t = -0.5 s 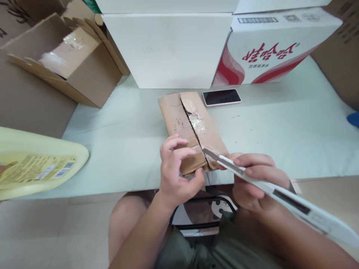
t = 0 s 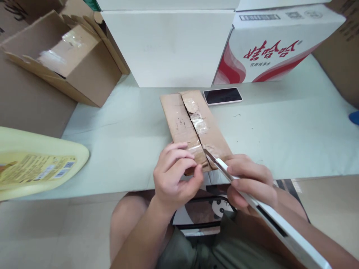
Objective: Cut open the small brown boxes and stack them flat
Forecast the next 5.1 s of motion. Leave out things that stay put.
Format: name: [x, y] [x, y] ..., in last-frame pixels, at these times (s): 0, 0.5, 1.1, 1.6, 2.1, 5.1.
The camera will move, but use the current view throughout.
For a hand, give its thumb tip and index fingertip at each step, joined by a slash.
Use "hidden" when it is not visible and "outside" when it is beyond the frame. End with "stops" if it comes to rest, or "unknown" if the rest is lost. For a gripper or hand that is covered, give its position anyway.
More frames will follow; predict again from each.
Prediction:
small brown taped cardboard box: [194, 131] [193, 130] [195, 129] [195, 129] [194, 127] [202, 189]
white utility knife: [264, 213] [263, 213] [262, 212] [252, 206] [288, 194] hidden
left hand: [198, 163]/[198, 168] [198, 162]/[202, 168] [198, 161]/[202, 169] [199, 162]/[202, 169] [178, 163]/[173, 162] unknown

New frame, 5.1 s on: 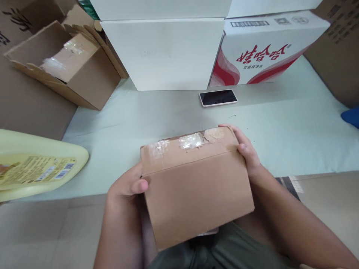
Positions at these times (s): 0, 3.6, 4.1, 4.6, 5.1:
small brown taped cardboard box: [196, 187] hidden [337, 34] [310, 43] [298, 63]

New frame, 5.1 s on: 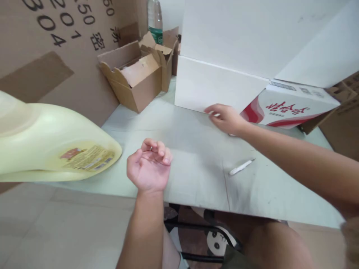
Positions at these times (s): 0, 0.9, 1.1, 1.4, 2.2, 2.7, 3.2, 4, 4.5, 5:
white utility knife: [242, 167] [242, 167] [242, 167] [242, 167] [242, 167] [242, 167] [242, 167] [242, 167] [245, 159] [320, 208]
small brown cardboard box with torn flap: [135, 78] [198, 161] [204, 163] [217, 157] [218, 165] [198, 157] [232, 162] [223, 170] stops
left hand: [144, 147]/[155, 149] [125, 149]/[132, 140] [150, 146]/[158, 131] [171, 134]/[170, 121] [195, 146]/[187, 130] [169, 136]/[169, 133] [213, 170]/[203, 183] [214, 160]/[206, 145] stops
right hand: [212, 118]/[204, 114] [242, 178]/[247, 181] [260, 196]/[264, 204] [267, 199]/[272, 207] [254, 185]/[242, 166] [251, 179]/[230, 164] [272, 186]/[249, 165] [261, 185]/[244, 168] [248, 164]/[245, 161] [274, 192]/[271, 186]

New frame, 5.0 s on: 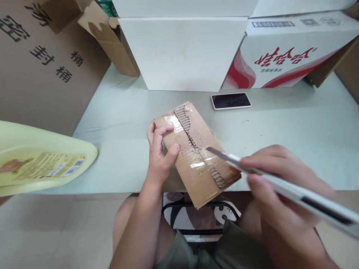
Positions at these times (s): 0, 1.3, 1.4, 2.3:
white utility knife: [289, 191] [267, 200] [278, 199] [302, 209]
small brown cardboard box with torn flap: [196, 154] [195, 154] [195, 154] [186, 155]
left hand: [179, 144]/[173, 130] [181, 144]/[175, 131] [181, 145]/[175, 130] [170, 171]/[170, 164]
right hand: [236, 175]/[230, 168] [226, 170]/[216, 176] [234, 171]/[222, 177] [263, 176]/[245, 172]

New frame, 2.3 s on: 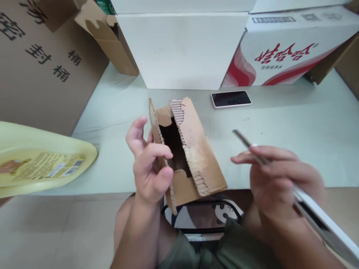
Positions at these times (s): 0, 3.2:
left hand: [170, 169]/[170, 162] [139, 135]/[142, 138]
right hand: [265, 173]/[247, 169] [246, 142]/[240, 144]

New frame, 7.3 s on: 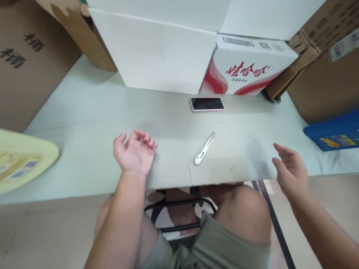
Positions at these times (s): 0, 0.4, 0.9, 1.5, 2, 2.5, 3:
left hand: [125, 129]/[141, 138] [107, 166]/[118, 198] outside outside [175, 243]/[157, 248] [165, 246]/[151, 250] [166, 245]/[152, 249]
right hand: [271, 158]/[275, 149] [302, 235]/[300, 223] [230, 252]/[250, 262] [229, 236]/[247, 246] [226, 222]/[219, 204] [224, 214]/[221, 206] [216, 227]/[219, 227]

